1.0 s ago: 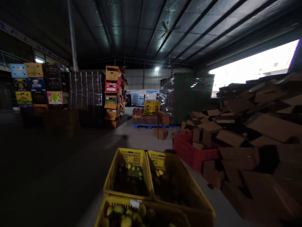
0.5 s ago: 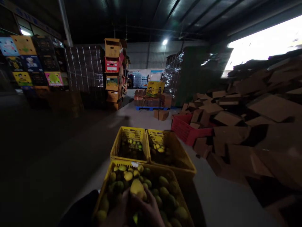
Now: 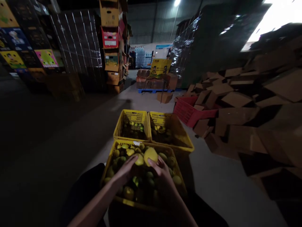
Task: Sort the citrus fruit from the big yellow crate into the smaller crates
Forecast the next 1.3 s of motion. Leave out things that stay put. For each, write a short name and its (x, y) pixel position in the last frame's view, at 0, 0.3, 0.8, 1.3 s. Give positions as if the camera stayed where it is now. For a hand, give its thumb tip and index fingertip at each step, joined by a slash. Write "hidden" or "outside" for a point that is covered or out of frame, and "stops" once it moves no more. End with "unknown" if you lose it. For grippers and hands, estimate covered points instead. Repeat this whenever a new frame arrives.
small yellow citrus fruit: (139, 160) (134, 151) stops
left hand: (139, 156)/(141, 156) (139, 154)/(133, 146) (133, 150)/(132, 148) (129, 148)/(131, 148)

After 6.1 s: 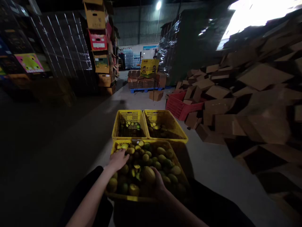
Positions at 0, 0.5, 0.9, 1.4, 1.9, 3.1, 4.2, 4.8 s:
large yellow citrus fruit: (157, 140) (152, 128) (152, 128) hidden hidden hidden hidden hidden
small yellow citrus fruit: hidden hidden hidden (126, 150) (118, 145) (127, 145) (146, 143) (146, 141)
large yellow-green citrus fruit: hidden hidden hidden hidden hidden (147, 158) (159, 146) (160, 146)
left hand: (129, 155)/(130, 154) (122, 164)/(120, 161) (122, 162)/(121, 160) (127, 147)/(129, 146) (116, 141)/(121, 142) (124, 141)/(128, 142) (148, 146)/(144, 139) (151, 146)/(143, 139)

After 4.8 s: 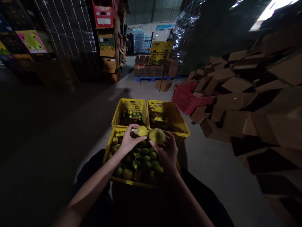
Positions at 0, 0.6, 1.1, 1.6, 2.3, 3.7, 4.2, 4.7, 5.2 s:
small yellow citrus fruit: (143, 131) (140, 132) (139, 133) (137, 134) (135, 139) (134, 131) (134, 133) (133, 135) (132, 135)
large yellow-green citrus fruit: (157, 137) (154, 138) (152, 139) (149, 139) (146, 138) (146, 135) (145, 135) (143, 139) (142, 139)
left hand: (147, 137)/(140, 128) (137, 127)/(142, 135) (136, 127)/(141, 136) (135, 128)/(137, 137) (136, 144)/(135, 135) (132, 133)/(132, 129) (131, 132)/(131, 131) (135, 135)/(134, 130) (133, 132)/(134, 132)
right hand: (151, 141)/(161, 132) (157, 132)/(151, 139) (157, 132)/(148, 141) (155, 133)/(146, 141) (142, 142)/(150, 133) (150, 139)/(152, 134) (152, 137)/(150, 135) (143, 141)/(143, 136) (146, 141)/(145, 136)

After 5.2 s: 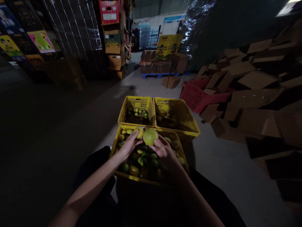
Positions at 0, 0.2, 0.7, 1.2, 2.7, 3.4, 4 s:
small yellow citrus fruit: (139, 133) (141, 132) (142, 134) (140, 133) hidden (154, 143) (150, 139)
large yellow-green citrus fruit: (150, 137) (152, 136) (152, 138) (151, 137) (141, 139) (144, 138) (141, 134)
left hand: (140, 130)/(141, 130) (140, 130)/(140, 131) (139, 131)/(139, 131) (140, 131)/(140, 131) (137, 132)/(149, 136) (148, 138)/(149, 135) (145, 135)/(142, 126)
right hand: (154, 139)/(153, 134) (159, 137)/(156, 137) (159, 134)/(154, 135) (155, 137)/(153, 136) unknown

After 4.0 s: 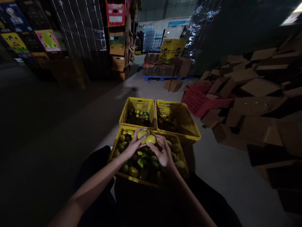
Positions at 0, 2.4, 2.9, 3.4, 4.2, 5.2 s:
small yellow citrus fruit: (151, 141) (141, 140) (139, 143) (140, 144) (140, 144) (141, 137)
large yellow-green citrus fruit: (143, 136) (152, 140) (154, 145) (157, 151) (155, 151) (154, 141)
left hand: (147, 137)/(144, 128) (140, 135)/(143, 136) (141, 133)/(145, 141) (143, 134)/(147, 145) (142, 132)/(148, 143) (140, 129)/(145, 136)
right hand: (148, 144)/(154, 137) (158, 140)/(158, 139) unknown

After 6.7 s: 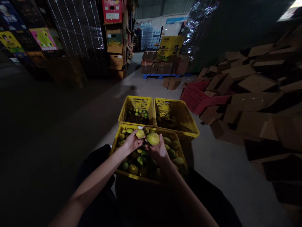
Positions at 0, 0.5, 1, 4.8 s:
small yellow citrus fruit: (140, 134) (140, 133) (136, 139) hidden
left hand: (139, 129)/(143, 134) (139, 129)/(141, 129) (139, 129)/(141, 135) (136, 155)/(134, 150)

